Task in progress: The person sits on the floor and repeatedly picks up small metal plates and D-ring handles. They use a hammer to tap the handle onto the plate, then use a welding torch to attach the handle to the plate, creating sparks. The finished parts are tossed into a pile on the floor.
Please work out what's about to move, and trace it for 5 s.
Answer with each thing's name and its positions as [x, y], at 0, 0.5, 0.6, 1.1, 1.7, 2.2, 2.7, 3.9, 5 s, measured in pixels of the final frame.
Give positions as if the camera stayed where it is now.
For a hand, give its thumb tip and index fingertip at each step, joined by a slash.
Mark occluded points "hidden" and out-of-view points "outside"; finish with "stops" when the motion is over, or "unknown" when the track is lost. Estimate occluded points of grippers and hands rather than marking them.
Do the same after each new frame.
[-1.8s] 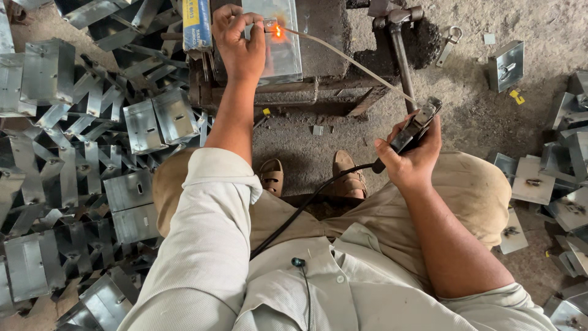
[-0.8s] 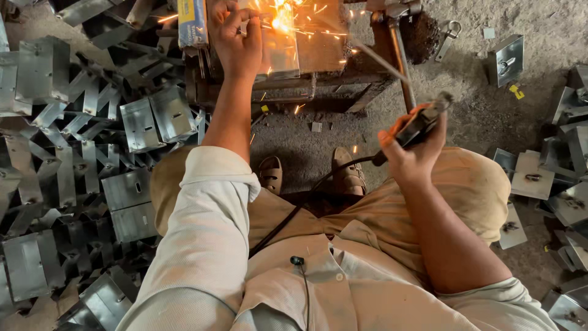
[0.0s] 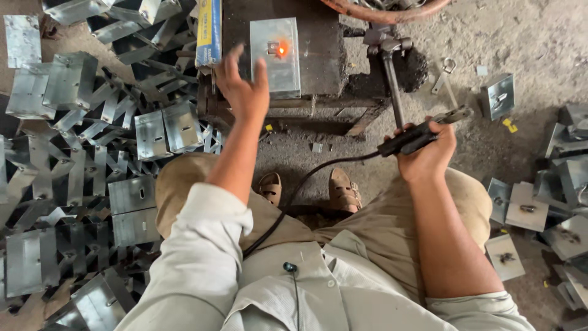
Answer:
black welding electrode holder: [418, 136] [421, 138] [431, 137] [433, 137] [446, 134] [430, 132] [424, 134] [431, 131] [389, 164]
galvanized metal tray plate with welded D-ring: [275, 57] [271, 60] [267, 54] [276, 55] [291, 69] [293, 68] [295, 64] [296, 60] [291, 65]
left hand: [260, 63]/[241, 47] [298, 96]/[250, 69] [285, 91]/[239, 77] [237, 100]/[288, 87] [262, 103]/[249, 42] [263, 105]/[252, 44] [262, 102]/[253, 40] [266, 97]/[253, 36] [306, 135]/[296, 110]
right hand: [434, 125]/[426, 119] [435, 122]/[427, 121] [448, 125]/[437, 122] [455, 126]/[440, 120] [437, 133]/[447, 124] [403, 150]/[428, 128] [398, 155]/[425, 122] [408, 145]/[426, 128] [377, 180]/[390, 153]

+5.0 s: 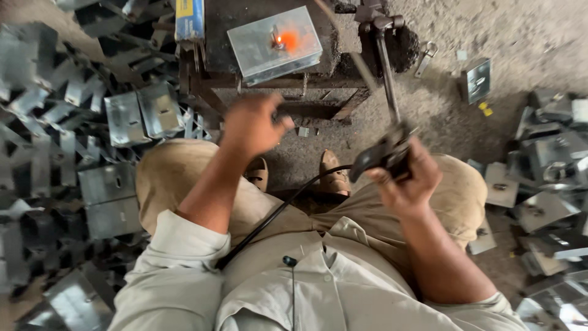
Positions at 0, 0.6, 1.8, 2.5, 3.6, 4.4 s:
black welding electrode holder: [386, 153] [268, 183] [265, 182] [270, 176] stops
left hand: [291, 124]/[280, 97] [314, 151]/[315, 144] [309, 154]/[312, 145] [309, 157]/[312, 147] [308, 161]/[309, 150] [305, 166]/[305, 152]
right hand: [373, 170]/[386, 142] [279, 196]/[277, 168] [277, 194]/[273, 164] [282, 188]/[281, 159] stops

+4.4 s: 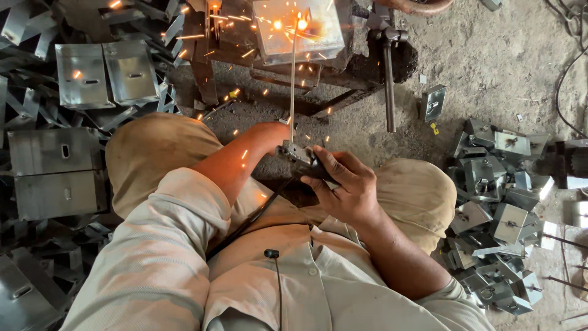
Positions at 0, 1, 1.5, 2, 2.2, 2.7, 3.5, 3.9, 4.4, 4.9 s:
black welding electrode holder: [309, 163] [496, 180] [407, 204] [412, 202] [432, 200] stops
galvanized metal tray plate with welded D-ring: [299, 28] [302, 31] [339, 27] [490, 118] [567, 188] hidden hidden hidden hidden hidden
galvanized slotted metal tray plate: hidden hidden hidden hidden hidden hidden outside outside outside [237, 46]
left hand: [290, 157]/[289, 143] [264, 54]/[245, 2] [306, 77]/[348, 8] [480, 112]/[542, 81] [453, 119]/[476, 91] [189, 76]/[176, 41] outside outside outside [214, 47]/[207, 56]
right hand: [305, 178]/[316, 146] [525, 176]/[481, 168] [390, 203]/[379, 198] [392, 204]/[383, 216] [413, 214]/[405, 223] [481, 143]/[468, 150] [326, 77]/[325, 84] [322, 76]/[324, 83] [318, 83]/[317, 86] [331, 83]/[331, 85]

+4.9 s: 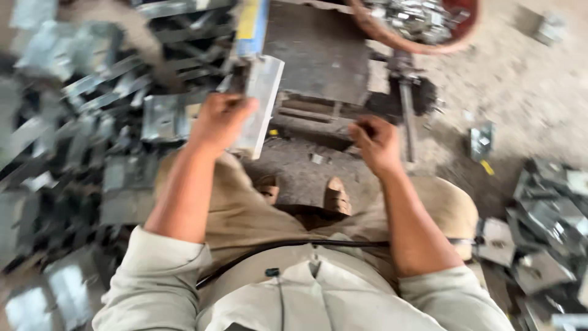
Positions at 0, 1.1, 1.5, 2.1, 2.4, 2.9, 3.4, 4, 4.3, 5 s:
galvanized slotted metal tray plate: [257, 106] [298, 102] [309, 101] [309, 101] [309, 101] [309, 101] [312, 105] [313, 98] stops
steel D-ring handle: hidden hidden hidden [291, 74] [306, 85] stops
steel ball-peen hammer: [406, 103] [406, 103] [406, 103] [406, 103] [403, 96] [394, 98] [492, 123] [361, 108] [414, 135] [331, 113]
right hand: [352, 126]/[354, 128] [337, 134]/[343, 122] [405, 100]/[409, 92] [384, 116]/[400, 103] [402, 130]/[415, 111] [397, 130]/[406, 115] [470, 132]/[466, 126] [356, 148]/[366, 137] [368, 147]/[375, 143] [339, 145]/[349, 128]

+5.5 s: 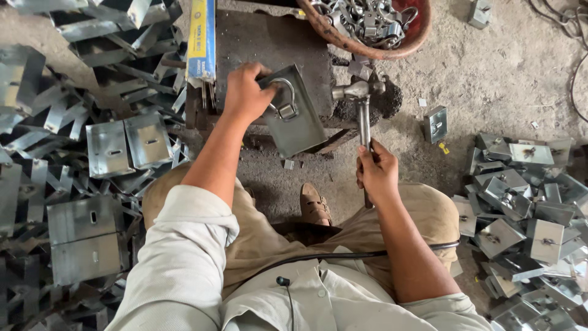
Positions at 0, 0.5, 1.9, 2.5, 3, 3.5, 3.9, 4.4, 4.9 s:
galvanized slotted metal tray plate: [292, 110] [271, 76] [282, 80] [278, 80] [283, 78] [278, 78] [276, 80] [274, 85] [271, 90]
steel D-ring handle: [284, 98] [255, 74] [261, 83] [258, 83] [258, 82] [258, 81] [256, 81] [256, 85] [253, 87]
steel ball-peen hammer: [364, 121] [365, 118] [318, 54] [304, 38] [267, 69] [340, 67] [337, 76] [361, 84] [349, 69]
left hand: [277, 84]/[267, 76] [238, 73]/[227, 74] [246, 81]/[232, 81] [244, 81]/[229, 80] [244, 82]/[229, 79] [245, 79]/[230, 80] [243, 81]/[228, 81] stops
right hand: [360, 149]/[359, 140] [364, 151]/[369, 135] [311, 99]/[323, 77] [299, 94]/[306, 69] [278, 95]/[287, 70] [333, 109]/[346, 84] [337, 113]/[350, 92] [360, 125]/[373, 102] [347, 113]/[356, 93]

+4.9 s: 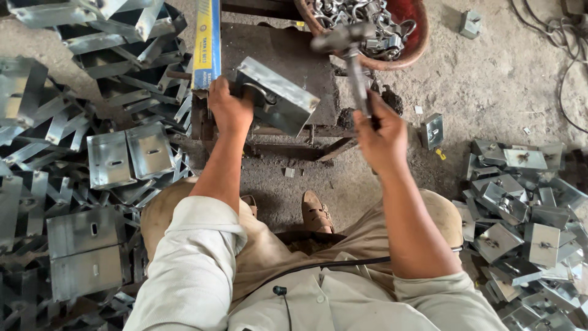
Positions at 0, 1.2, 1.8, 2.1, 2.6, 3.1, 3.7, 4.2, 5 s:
black welding electrode holder: hidden hidden hidden hidden hidden [446, 251] [512, 212] [413, 170] [378, 179]
galvanized slotted metal tray plate: [276, 96] [283, 131] [285, 127] [281, 97] [274, 100] [270, 90] stops
steel D-ring handle: [258, 94] [274, 119] [281, 114] [280, 91] [274, 96] [272, 84] stops
steel ball-peen hammer: [355, 74] [360, 130] [361, 123] [360, 126] [358, 130] stops
left hand: [246, 85]/[231, 86] [266, 102]/[258, 98] [276, 98]/[270, 91] [282, 134]/[281, 133] [277, 101]/[275, 88] [271, 83]/[271, 81] [269, 80]/[270, 77] stops
right hand: [354, 117]/[361, 97] [361, 152]/[366, 141] [369, 154]/[374, 137] [368, 155]/[372, 136] [370, 154]/[382, 138] [441, 233]/[450, 234] [512, 219]/[511, 211] [397, 168]/[411, 160] [356, 181]/[377, 172]

